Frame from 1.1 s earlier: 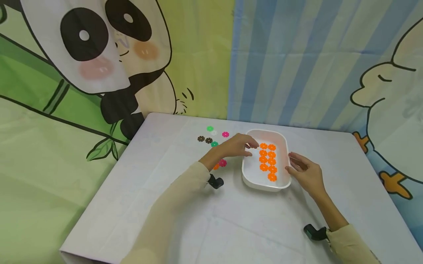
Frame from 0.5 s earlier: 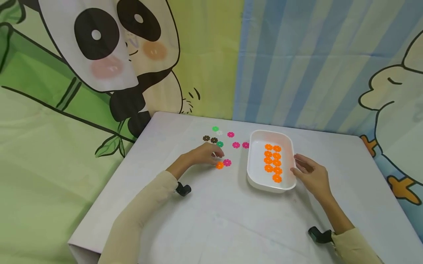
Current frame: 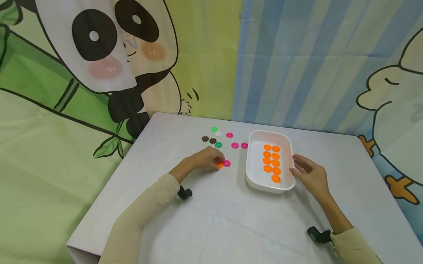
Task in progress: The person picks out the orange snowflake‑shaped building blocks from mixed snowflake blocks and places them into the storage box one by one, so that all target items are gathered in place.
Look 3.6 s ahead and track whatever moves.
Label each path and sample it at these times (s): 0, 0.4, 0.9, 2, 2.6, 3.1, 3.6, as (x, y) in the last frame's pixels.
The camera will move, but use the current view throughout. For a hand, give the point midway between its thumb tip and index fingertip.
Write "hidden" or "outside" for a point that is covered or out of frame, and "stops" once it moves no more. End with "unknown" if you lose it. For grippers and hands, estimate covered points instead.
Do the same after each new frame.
orange snowflake block: (219, 166) (219, 165) (218, 164) (234, 159) (260, 162) (267, 172) (267, 175)
left hand: (221, 167) (220, 166) (220, 166) (233, 160) (259, 163) (268, 174) (268, 177)

